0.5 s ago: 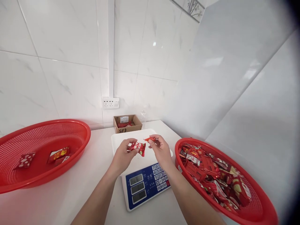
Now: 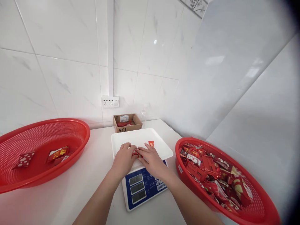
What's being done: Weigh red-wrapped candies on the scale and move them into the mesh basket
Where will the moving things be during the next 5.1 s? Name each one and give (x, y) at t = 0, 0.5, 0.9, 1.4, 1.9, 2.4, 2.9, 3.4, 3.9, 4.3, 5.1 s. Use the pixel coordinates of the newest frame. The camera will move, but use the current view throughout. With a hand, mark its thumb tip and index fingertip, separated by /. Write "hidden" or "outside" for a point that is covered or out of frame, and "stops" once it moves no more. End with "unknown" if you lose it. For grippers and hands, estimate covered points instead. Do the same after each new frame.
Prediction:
dark red flat candy packet: hidden hidden hidden hidden hidden (191, 166) (152, 166) (153, 153) (137, 138) stops
small white candy: hidden hidden hidden hidden (228, 173) (193, 149) (153, 148) (138, 147) stops
red candy with white print: hidden hidden hidden hidden hidden (179, 145) (138, 141) (118, 132) (121, 132) (122, 132) (124, 132)
red floral-wrapped candy: hidden hidden hidden hidden hidden (183, 156) (138, 151) (119, 139) (121, 141) stops
left hand: (135, 153)/(138, 150) (135, 150)/(137, 151) (134, 145)/(133, 142) (135, 147)/(135, 144) (135, 148)/(134, 144) (158, 163)/(149, 142) (142, 143)/(137, 139) (119, 132)/(117, 133) (123, 133)/(120, 133) stops
right hand: (140, 157)/(135, 151) (172, 158)/(168, 150) (224, 193)/(217, 188) (221, 191)/(215, 190) (229, 176)/(225, 176) (192, 154)/(188, 155) (150, 149)/(147, 146) (152, 141)/(151, 137) (148, 146)/(146, 139) (138, 161)/(136, 149) (146, 154)/(142, 146)

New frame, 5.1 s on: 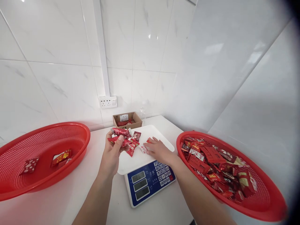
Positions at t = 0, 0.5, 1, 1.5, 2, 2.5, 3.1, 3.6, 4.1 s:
red floral-wrapped candy: (131, 149) (131, 149) (131, 149) (131, 149) (131, 149) (131, 149) (131, 149) (132, 144) (133, 140)
red candy with white print: (121, 132) (127, 135) (147, 140) (144, 147) (143, 148) (143, 148) (143, 148) (143, 148) (148, 154)
red floral-wrapped candy: (120, 141) (121, 142) (119, 141) (116, 140) (134, 158) (143, 172) (159, 169) (227, 137) (238, 143)
left hand: (122, 135)/(118, 131) (128, 137)/(123, 130) (125, 136)/(121, 130) (124, 135)/(121, 131) (142, 164)/(142, 159) (152, 184)/(152, 176) (160, 171)/(157, 163) (143, 154)/(135, 136) (156, 149)/(147, 136)
right hand: (146, 151)/(143, 144) (142, 140)/(138, 131) (149, 140)/(145, 137) (146, 151)/(141, 147) (147, 158)/(136, 150) (150, 170)/(137, 160) (161, 171)/(155, 165) (227, 136)/(220, 129) (245, 141)/(237, 132)

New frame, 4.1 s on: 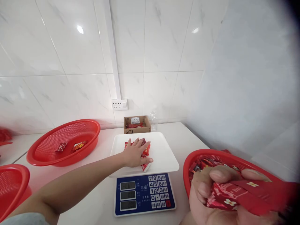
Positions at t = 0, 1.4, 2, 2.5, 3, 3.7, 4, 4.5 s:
red floral-wrapped candy: (128, 145) hidden hidden (124, 145) (142, 145) (146, 151) (142, 156) (139, 157)
small orange-red candy: (147, 149) (141, 157) (136, 160) hidden hidden hidden hidden (127, 144)
dark red flat candy packet: (142, 141) (145, 148) (142, 152) (143, 159) (136, 163) (130, 159) (127, 157) (123, 153)
red candy with white print: (145, 164) hidden hidden hidden hidden hidden hidden (138, 145)
red floral-wrapped candy: (244, 196) (196, 169) (189, 165) (185, 163) (181, 161) (178, 160) (180, 161) (178, 159)
left hand: (152, 160)/(149, 143) (145, 146)/(141, 138) (143, 156)/(146, 144) (148, 156)/(148, 146) (147, 150)/(144, 139) (148, 145)/(144, 138) (147, 153)/(148, 143) (95, 151)/(95, 146)
right hand: (260, 200)/(248, 175) (194, 167)/(197, 155) (188, 163)/(190, 151) (183, 160)/(187, 149) (180, 159)/(182, 148) (177, 159)/(179, 148) (177, 160)/(179, 150) (175, 156)/(178, 148)

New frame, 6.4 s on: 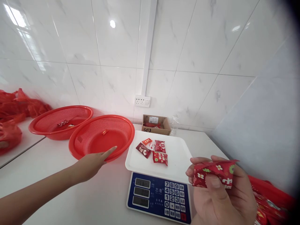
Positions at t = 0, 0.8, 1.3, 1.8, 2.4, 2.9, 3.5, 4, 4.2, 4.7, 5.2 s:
red floral-wrapped candy: (160, 158) (160, 158) (160, 158) (160, 158) (160, 158) (160, 158) (160, 158) (160, 158) (160, 158) (160, 158) (154, 150)
small orange-red candy: (147, 141) (147, 141) (147, 141) (150, 142) (135, 136) (125, 133) stops
dark red flat candy packet: (143, 150) (147, 151) (130, 130) (120, 143) stops
small white candy: (152, 146) (152, 146) (152, 146) (152, 146) (152, 146) (152, 146) (151, 142) (151, 150) (138, 143) (122, 139) (122, 139)
red floral-wrapped candy: (214, 174) (211, 172) (211, 172) (211, 172) (209, 172) stops
left hand: (101, 161)/(115, 146) (141, 152)/(146, 150) (126, 133)/(130, 132) (152, 148)/(153, 141) (142, 139)/(148, 139) (145, 142)/(147, 139) (148, 143)/(151, 140) (153, 148)/(151, 146) (141, 140)/(140, 137) (145, 150)/(147, 145) (147, 150)/(152, 146)
right hand: (207, 169)/(213, 160) (207, 168)/(210, 161) (207, 168)/(210, 159) (206, 169)/(209, 160) stops

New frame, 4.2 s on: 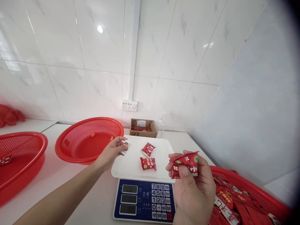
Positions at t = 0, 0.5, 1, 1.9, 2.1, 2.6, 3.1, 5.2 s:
red floral-wrapped candy: (148, 164) (148, 164) (140, 153) (82, 143) stops
small white candy: (124, 148) (107, 144) stops
red candy with white print: (148, 149) (148, 149) (148, 149) (146, 146) (123, 128) (76, 150) stops
red floral-wrapped candy: (184, 166) (184, 165) (184, 166) (186, 165) (185, 163) (144, 158) (150, 163) (143, 153)
left hand: (128, 144)/(127, 141) (132, 154)/(134, 149) (134, 154)/(140, 150) (143, 151)/(150, 148) (121, 136)/(126, 130) (140, 158)/(142, 161) (131, 159)/(134, 157) unknown
right hand: (180, 162)/(184, 154) (180, 162)/(184, 153) (181, 162)/(184, 154) (183, 162)/(186, 153) (182, 161)/(184, 153) (148, 155)/(144, 149) (152, 158)/(151, 156) outside

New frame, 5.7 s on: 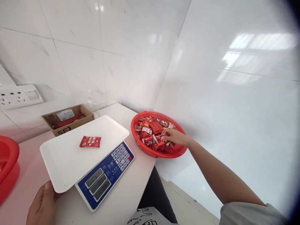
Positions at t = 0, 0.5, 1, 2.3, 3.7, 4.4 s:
dark red candy with checkered end: hidden (145, 126) (100, 141) (94, 149) (84, 159) (84, 159)
red and white wrapped candy: hidden (150, 123) (102, 132) (96, 136) (94, 135) (106, 138)
right hand: (162, 138)/(161, 138) (151, 122)/(149, 121) (103, 132)/(101, 130) (105, 136)/(93, 136) (92, 150)/(89, 143) (76, 154)/(78, 139)

